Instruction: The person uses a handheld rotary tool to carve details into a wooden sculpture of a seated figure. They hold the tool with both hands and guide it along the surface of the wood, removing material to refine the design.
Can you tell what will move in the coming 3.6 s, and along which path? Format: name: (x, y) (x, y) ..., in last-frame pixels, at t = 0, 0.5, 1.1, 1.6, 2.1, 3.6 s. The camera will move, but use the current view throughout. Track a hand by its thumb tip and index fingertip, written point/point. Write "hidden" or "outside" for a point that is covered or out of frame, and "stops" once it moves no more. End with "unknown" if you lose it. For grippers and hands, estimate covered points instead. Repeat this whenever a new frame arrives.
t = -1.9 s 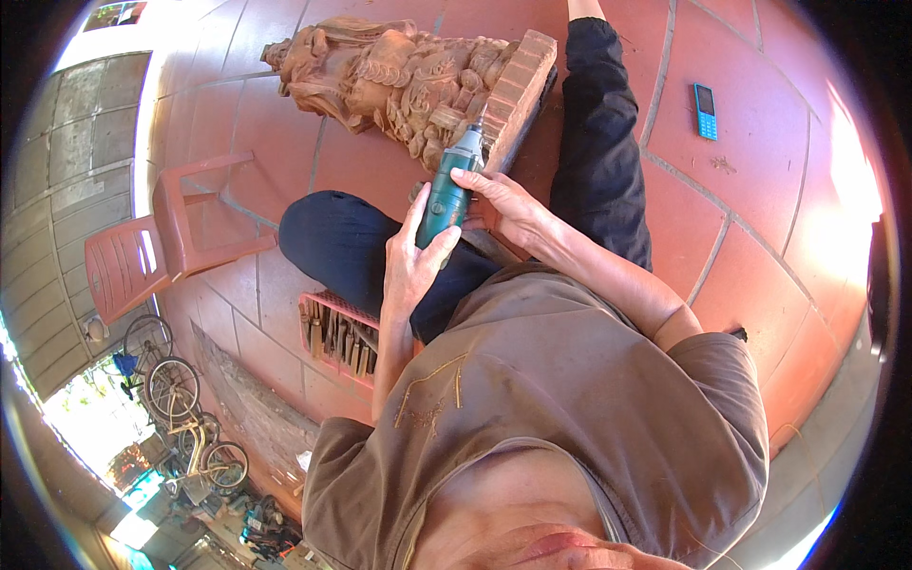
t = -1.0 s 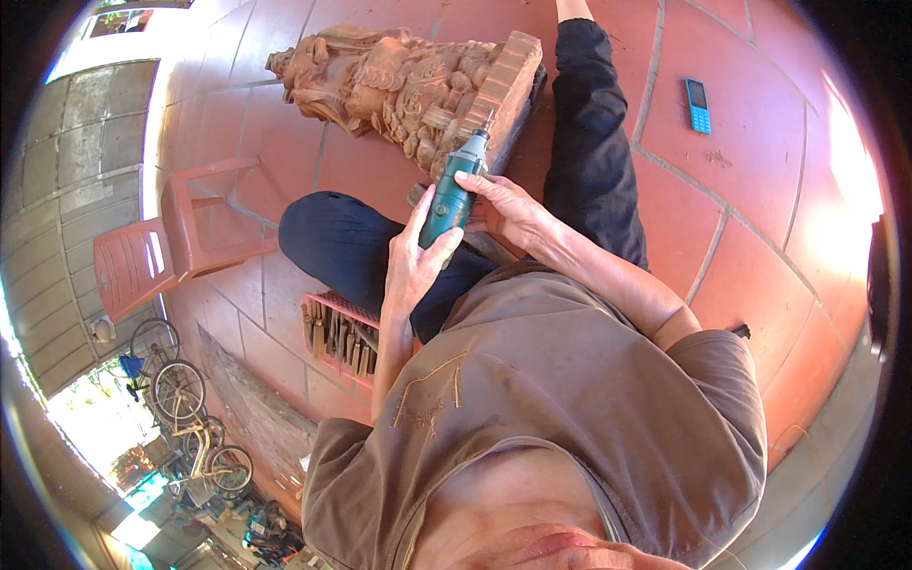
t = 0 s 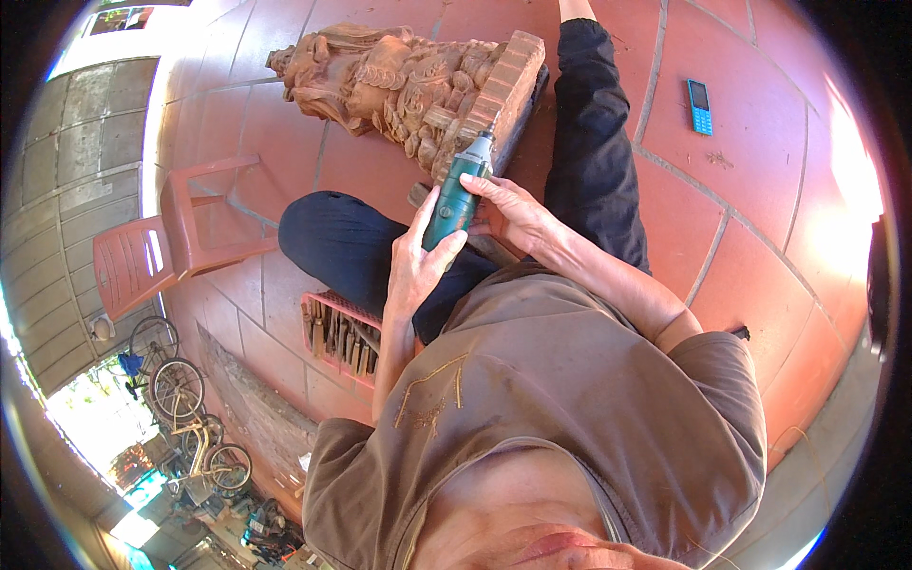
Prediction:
right hand: (465, 176)/(454, 182) (457, 173)/(448, 182) (446, 169)/(440, 181) (449, 170)/(444, 180) (458, 175)/(449, 181) (450, 169)/(443, 181)

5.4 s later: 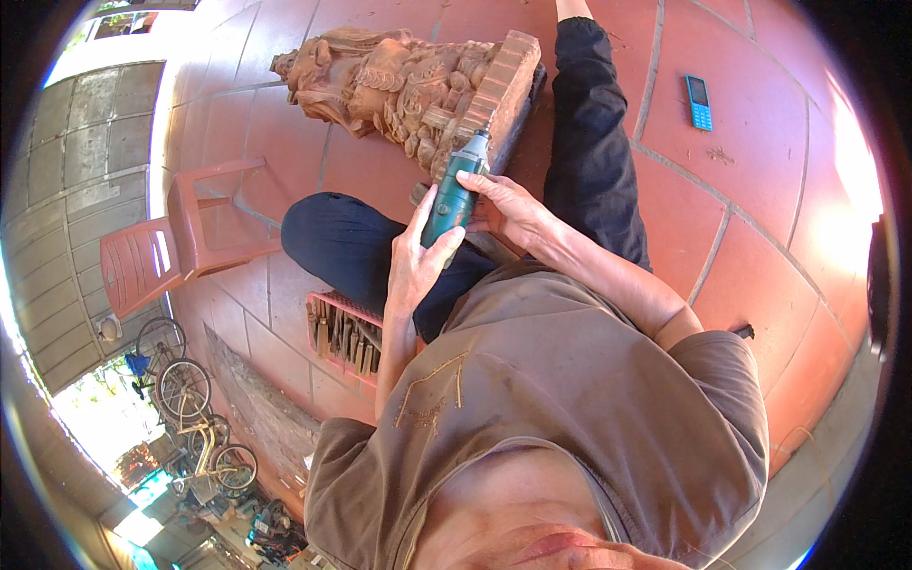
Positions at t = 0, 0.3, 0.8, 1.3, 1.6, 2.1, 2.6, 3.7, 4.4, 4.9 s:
green rotary tool: (455, 197) (453, 192) (445, 188) (439, 185) (439, 185) (448, 189) (456, 195) (453, 191) (441, 181) (443, 182)
left hand: (459, 228)/(436, 189) (457, 224)/(433, 185) (448, 221)/(427, 183) (443, 218)/(420, 184) (443, 218)/(419, 184) (452, 222)/(429, 184) (461, 227)/(437, 188) (457, 223)/(433, 183) (444, 214)/(421, 180) (447, 215)/(423, 181)
right hand: (460, 172)/(451, 182) (458, 169)/(449, 179) (450, 167)/(443, 177) (442, 165)/(439, 175) (442, 164)/(438, 175) (451, 167)/(445, 177) (460, 171)/(451, 181) (458, 169)/(451, 177) (444, 160)/(441, 172) (446, 162)/(443, 172)

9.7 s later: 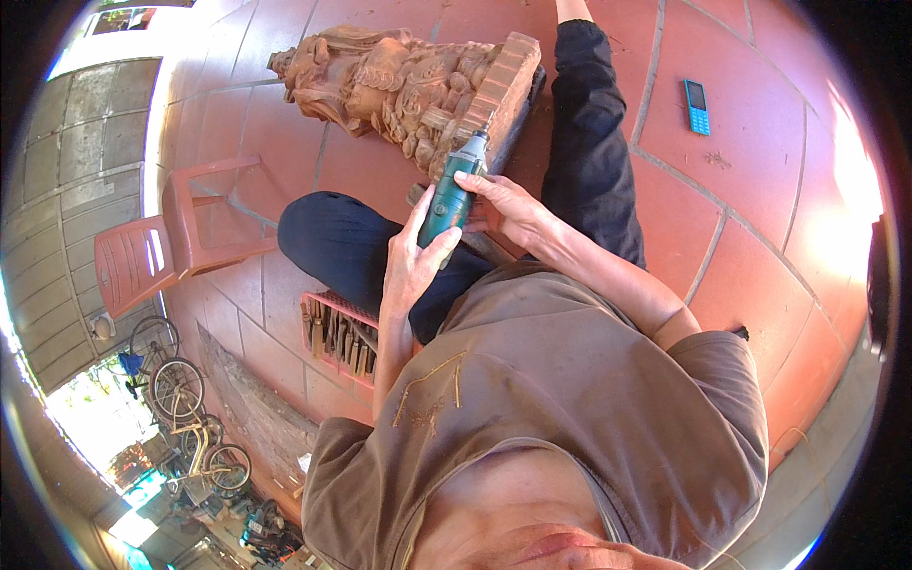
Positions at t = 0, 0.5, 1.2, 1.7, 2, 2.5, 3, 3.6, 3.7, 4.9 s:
green rotary tool: (452, 195) (448, 179) (452, 175) (455, 175) (455, 175) (455, 174) (456, 174) (451, 171) (450, 171) (440, 168)
left hand: (455, 229)/(433, 190) (452, 217)/(427, 174) (454, 213)/(432, 170) (457, 212)/(435, 171) (457, 212)/(435, 171) (457, 212)/(435, 169) (457, 211)/(434, 168) (453, 208)/(432, 167) (452, 208)/(430, 166) (445, 202)/(422, 164)
right hand: (457, 175)/(449, 183) (457, 158)/(445, 166) (462, 158)/(451, 163) (464, 158)/(452, 163) (463, 157)/(452, 164) (464, 157)/(453, 163) (465, 158)/(453, 163) (459, 155)/(450, 160) (459, 154)/(450, 160) (447, 150)/(441, 159)

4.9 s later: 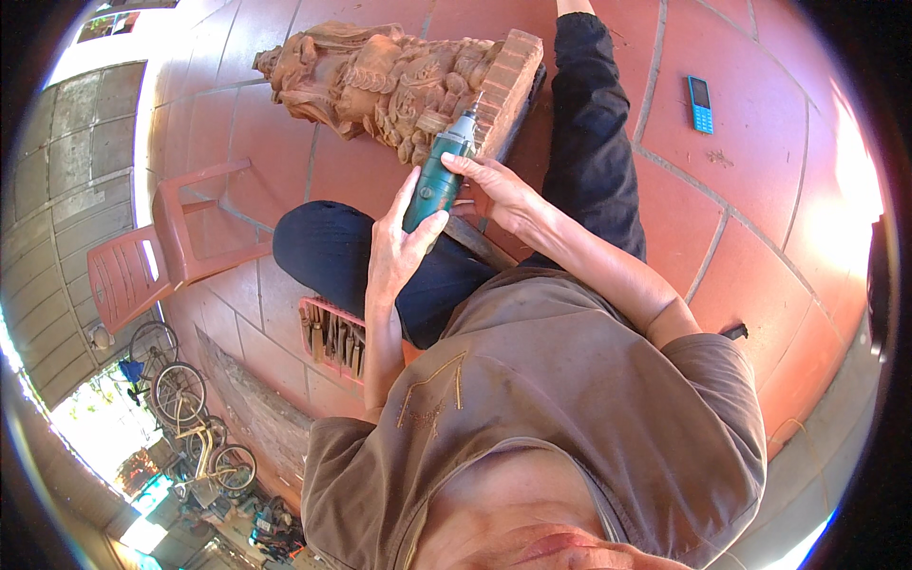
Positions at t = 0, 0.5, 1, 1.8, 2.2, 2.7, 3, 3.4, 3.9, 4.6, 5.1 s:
green rotary tool: (437, 175) (437, 176) (443, 176) (460, 183) (455, 184) (456, 182) (455, 182) (451, 180) stops
left hand: (444, 212)/(418, 171) (445, 215)/(416, 173) (449, 213)/(423, 172) (463, 222)/(438, 177) (460, 225)/(433, 181) (459, 222)/(433, 177) (458, 221)/(432, 177) (453, 219)/(430, 176) (449, 214)/(423, 173) unknown
right hand: (444, 156)/(437, 164) (442, 158)/(434, 165) (449, 158)/(442, 161) (467, 167)/(454, 169) (464, 167)/(451, 168) (465, 167)/(452, 169) (462, 166)/(452, 166) (458, 164)/(449, 166) (449, 159)/(442, 163) stops

